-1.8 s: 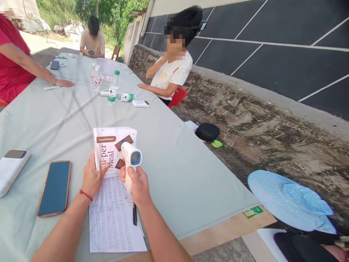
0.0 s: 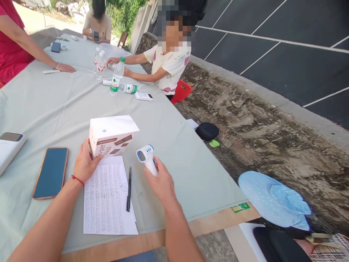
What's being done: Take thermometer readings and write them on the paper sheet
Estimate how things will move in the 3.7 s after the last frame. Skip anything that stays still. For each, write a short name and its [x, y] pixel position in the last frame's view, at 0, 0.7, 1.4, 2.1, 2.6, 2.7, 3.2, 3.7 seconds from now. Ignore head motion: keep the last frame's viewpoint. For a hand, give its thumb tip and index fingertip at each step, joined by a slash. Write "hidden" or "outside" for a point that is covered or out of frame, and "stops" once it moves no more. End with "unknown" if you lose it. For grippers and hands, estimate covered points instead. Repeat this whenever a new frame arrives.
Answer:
white and brown Super Meal box: [112, 136] [118, 132] stops
white and blue infrared thermometer: [148, 158] [156, 170] stops
black pen: [129, 189] [139, 189] [158, 202] [154, 201] stops
left hand: [101, 155]/[92, 138] [114, 180]/[117, 179] [120, 190]/[121, 182] stops
right hand: [147, 168]/[150, 159] [139, 181]/[134, 174] [131, 191]/[130, 190] [129, 192]/[127, 194] stops

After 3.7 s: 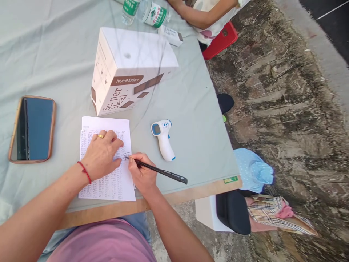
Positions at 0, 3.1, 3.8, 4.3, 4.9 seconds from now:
white and brown Super Meal box: [129, 71] [118, 74] [117, 78] [117, 82] [118, 81]
white and blue infrared thermometer: [163, 138] [163, 138] [159, 130] [155, 131] [150, 132]
black pen: [157, 170] [129, 156] stops
left hand: [117, 157]/[120, 148] [106, 105]/[87, 70] [99, 99]/[77, 79] [96, 96]/[85, 84] [97, 95]/[88, 82]
right hand: [131, 159]/[129, 162] [141, 149]/[133, 137] [152, 142]/[154, 131] [151, 138]/[158, 131] [142, 141]/[139, 139]

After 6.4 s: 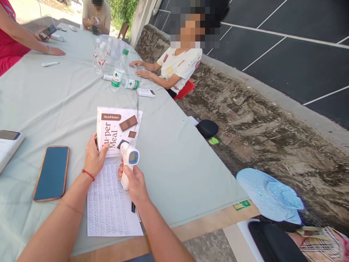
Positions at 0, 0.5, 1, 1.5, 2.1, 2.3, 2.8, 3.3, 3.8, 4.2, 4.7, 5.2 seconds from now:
white and brown Super Meal box: [118, 131] [120, 128] [121, 124] stops
white and blue infrared thermometer: [129, 162] [139, 167] [153, 166] [155, 170] [155, 170] [155, 170] [155, 170] [155, 170] [155, 170] [155, 170] [155, 170] [150, 165]
black pen: [133, 207] [133, 207] [133, 207] [137, 189] [159, 199] [156, 201] [156, 203] [157, 202] [158, 203] [163, 203] [137, 190] [137, 190]
right hand: [123, 165]/[120, 165] [132, 175]/[129, 174] [152, 174]/[154, 164] [148, 185]/[143, 186] [136, 191]/[138, 193] [134, 193]/[135, 197] [132, 194]/[134, 198] [133, 193]/[135, 197] [134, 193]/[137, 197] [140, 188]/[140, 188] [147, 182]/[138, 170] [150, 174]/[150, 167]

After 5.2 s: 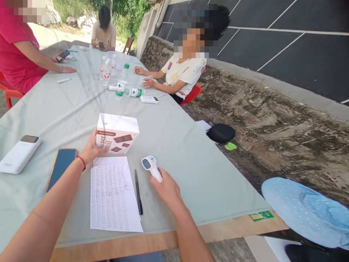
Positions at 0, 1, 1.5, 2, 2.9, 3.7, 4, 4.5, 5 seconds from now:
white and blue infrared thermometer: [152, 167] [130, 157] [130, 157] [172, 174] [165, 177] stops
black pen: [139, 192] [139, 192] [139, 192] [139, 192] [151, 193] [162, 203] [160, 202] [159, 203] [163, 205]
right hand: [153, 177]/[154, 170] [127, 160]/[124, 169] [128, 163]/[125, 170] [165, 181]/[162, 174] [152, 185]/[147, 178] [139, 192]/[139, 194] [138, 192]/[139, 194] [137, 193]/[138, 196] [136, 196]/[137, 197]

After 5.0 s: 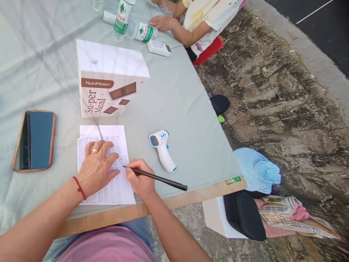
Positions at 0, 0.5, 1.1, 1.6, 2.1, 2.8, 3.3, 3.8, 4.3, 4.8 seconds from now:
black pen: [156, 178] [151, 178] [153, 178] [151, 178] [150, 179] [150, 178] [151, 178] [150, 178] [151, 177] [161, 184]
right hand: [128, 169]/[128, 170] [126, 168]/[125, 172] [127, 168]/[127, 171] [126, 168]/[126, 172] [126, 169]/[126, 172] [127, 168]/[127, 172] [127, 168]/[128, 172] [128, 168]/[128, 171] [128, 167]/[129, 171] [135, 165]/[134, 166]

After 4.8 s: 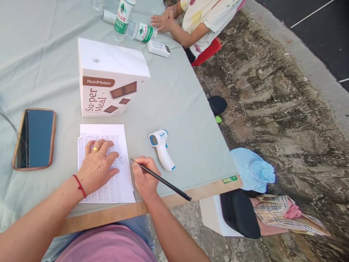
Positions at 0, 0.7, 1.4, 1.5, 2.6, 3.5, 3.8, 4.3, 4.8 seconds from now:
white and brown Super Meal box: [111, 77] [111, 77] [103, 82] [101, 83] [111, 110] [114, 111] [115, 112] [92, 90] hidden
white and blue infrared thermometer: [161, 148] [161, 148] [156, 140] [155, 140] [138, 130] [142, 133] [154, 135] [198, 149] [175, 149]
right hand: [135, 164]/[134, 165] [133, 169]/[131, 167] [152, 145]/[158, 139] [152, 144]/[152, 142] [126, 134]/[118, 140] [129, 139]/[122, 148] [137, 139]/[126, 146] [172, 151]/[161, 156] [163, 150]/[158, 148]

